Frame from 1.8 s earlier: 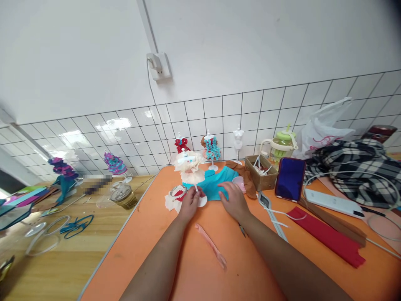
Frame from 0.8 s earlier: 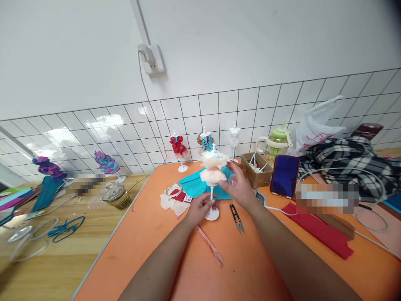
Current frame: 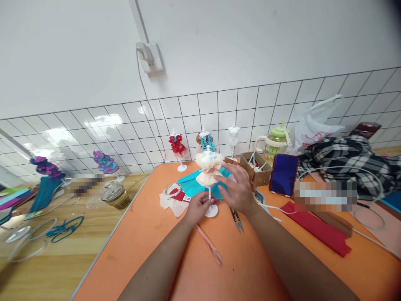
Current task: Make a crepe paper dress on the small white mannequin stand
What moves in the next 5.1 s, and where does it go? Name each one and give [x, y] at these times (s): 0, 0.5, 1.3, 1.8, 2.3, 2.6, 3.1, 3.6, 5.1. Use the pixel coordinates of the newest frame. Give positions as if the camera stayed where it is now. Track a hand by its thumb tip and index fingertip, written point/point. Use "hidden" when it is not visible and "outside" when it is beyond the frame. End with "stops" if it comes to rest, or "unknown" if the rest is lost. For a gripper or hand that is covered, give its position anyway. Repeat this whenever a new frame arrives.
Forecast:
white mannequin stand with cream ruffled dress: [209, 174] [188, 175] [198, 168] [198, 168] [198, 169] [204, 170] stops
narrow pink crepe paper strip: [209, 243] [209, 243] [209, 243] [209, 242] [208, 222] [218, 227] [218, 227] [218, 227] [213, 210]
left hand: [215, 199]/[214, 196] [198, 192]/[197, 192] [204, 187]/[205, 187] [205, 189]/[203, 183] [202, 189]/[200, 183] [204, 190]/[205, 189] [204, 192]/[206, 190] [205, 191]/[207, 190] [202, 210]/[204, 213]
right hand: [223, 184]/[216, 178] [217, 205]/[214, 198] [221, 199]/[214, 200] [204, 230]/[211, 222] [214, 229]/[215, 223] [212, 180]/[220, 164] [202, 171]/[207, 163] [220, 202]/[219, 196] [225, 210]/[222, 210]

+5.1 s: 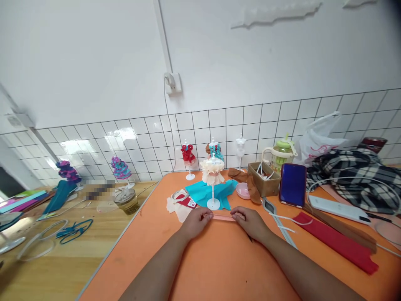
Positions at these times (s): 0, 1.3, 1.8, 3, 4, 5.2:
left hand: [211, 215]/[213, 219] [221, 224]/[215, 205] [220, 217]/[218, 226] [219, 217]/[219, 221] [213, 220]/[215, 221] [220, 217]/[216, 220]
right hand: [236, 216]/[232, 216] [237, 215]/[239, 217] [234, 216]/[230, 216] [230, 215]/[230, 217] [230, 224]/[222, 211] [234, 230]/[223, 218]

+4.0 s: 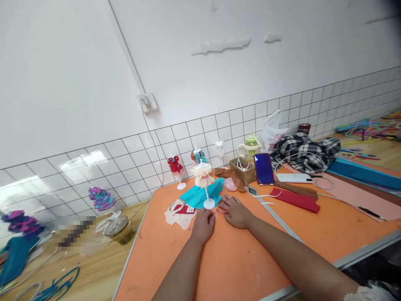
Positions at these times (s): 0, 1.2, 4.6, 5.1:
narrow pink crepe paper strip: [219, 211] [220, 211] [226, 215] [226, 215]
left hand: [214, 217]/[215, 217] [218, 213]/[216, 216] [177, 221]/[173, 211] [176, 215]/[175, 211]

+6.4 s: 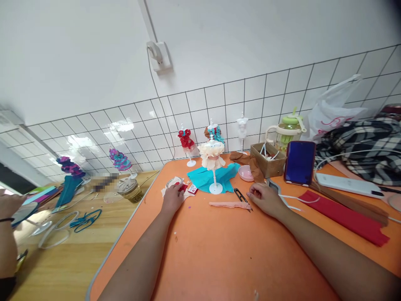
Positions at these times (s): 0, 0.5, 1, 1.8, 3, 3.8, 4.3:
narrow pink crepe paper strip: [230, 205] [230, 205] [224, 205] [191, 183] hidden hidden [196, 191]
small red crepe paper piece: [183, 187] [169, 182] [192, 195] hidden [174, 196] [195, 195] [223, 196]
cream crepe paper scrap: [171, 185] [171, 185] [171, 185] [172, 195] [184, 196] [181, 193] [181, 193]
left hand: [183, 190]/[185, 185] [162, 182]/[164, 181] [195, 189]/[196, 184] [171, 195]/[171, 192] [184, 198]/[184, 197] [196, 192]/[200, 180] [222, 189]/[223, 187]
right hand: [249, 193]/[252, 196] [248, 195]/[251, 198] [239, 205]/[233, 195] [200, 187]/[201, 188] [190, 208]/[188, 205] [234, 200]/[234, 203] [234, 198]/[234, 200]

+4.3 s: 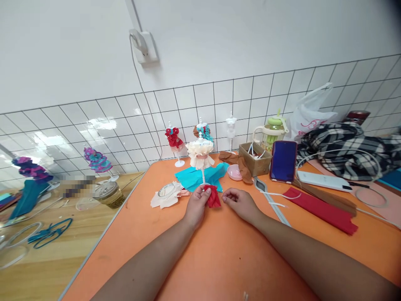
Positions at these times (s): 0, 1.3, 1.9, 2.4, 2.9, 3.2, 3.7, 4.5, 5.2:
small red crepe paper piece: [212, 196] [215, 193] [210, 216] [211, 210] [212, 221] [218, 215] [209, 207] [212, 215] [211, 207]
black thread snips: [225, 207] [225, 207] [237, 203] [238, 190] [233, 196] [237, 188] [235, 193] [232, 192] [236, 205]
left hand: [210, 189]/[211, 187] [208, 191]/[207, 186] [202, 204]/[203, 204] [209, 198]/[210, 201] unknown
right hand: [223, 198]/[222, 201] [230, 190]/[233, 192] [234, 202]/[222, 201] [240, 193]/[235, 183] [234, 202]/[232, 202] [233, 195]/[234, 195] [233, 190]/[235, 199] [223, 199]/[230, 195] [232, 191]/[240, 212]

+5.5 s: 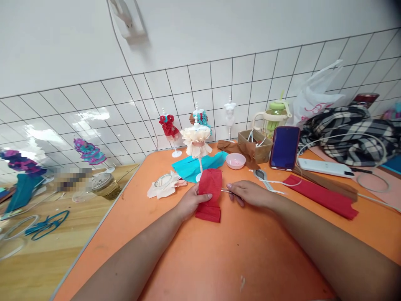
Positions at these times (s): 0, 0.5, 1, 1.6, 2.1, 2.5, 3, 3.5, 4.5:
left hand: [213, 196]/[212, 187] [218, 198]/[216, 186] [216, 195]/[216, 185] [214, 191]/[212, 180] [216, 194]/[214, 180] [215, 191]/[214, 179] [217, 193]/[213, 175] [215, 191]/[210, 174] [219, 195]/[216, 183]
right hand: [226, 185]/[232, 201] [224, 187]/[230, 202] [222, 188]/[229, 200] [220, 189]/[228, 202] stops

